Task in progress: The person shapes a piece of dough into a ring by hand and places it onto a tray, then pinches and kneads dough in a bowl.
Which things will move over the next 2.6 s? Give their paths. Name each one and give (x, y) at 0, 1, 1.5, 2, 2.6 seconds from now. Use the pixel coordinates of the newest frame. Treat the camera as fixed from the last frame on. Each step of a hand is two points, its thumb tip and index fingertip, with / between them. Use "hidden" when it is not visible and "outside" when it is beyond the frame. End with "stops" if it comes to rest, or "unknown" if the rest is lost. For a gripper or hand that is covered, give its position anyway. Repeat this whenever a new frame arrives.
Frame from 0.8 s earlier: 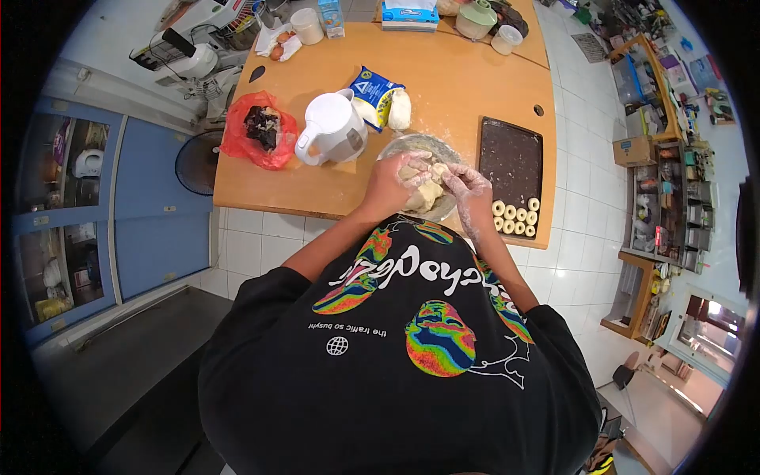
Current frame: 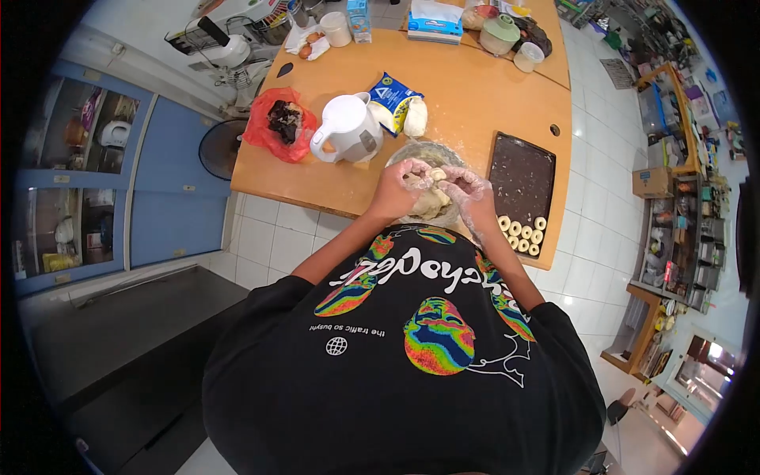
small piece of dough: (437, 175) (456, 169) (446, 169) stops
left hand: (430, 181)/(430, 169) (444, 178)/(444, 165) (438, 169)/(441, 166) stops
right hand: (443, 180)/(442, 168) (463, 174)/(468, 159) (460, 176)/(468, 145) (451, 176)/(453, 159) (457, 174)/(461, 148)

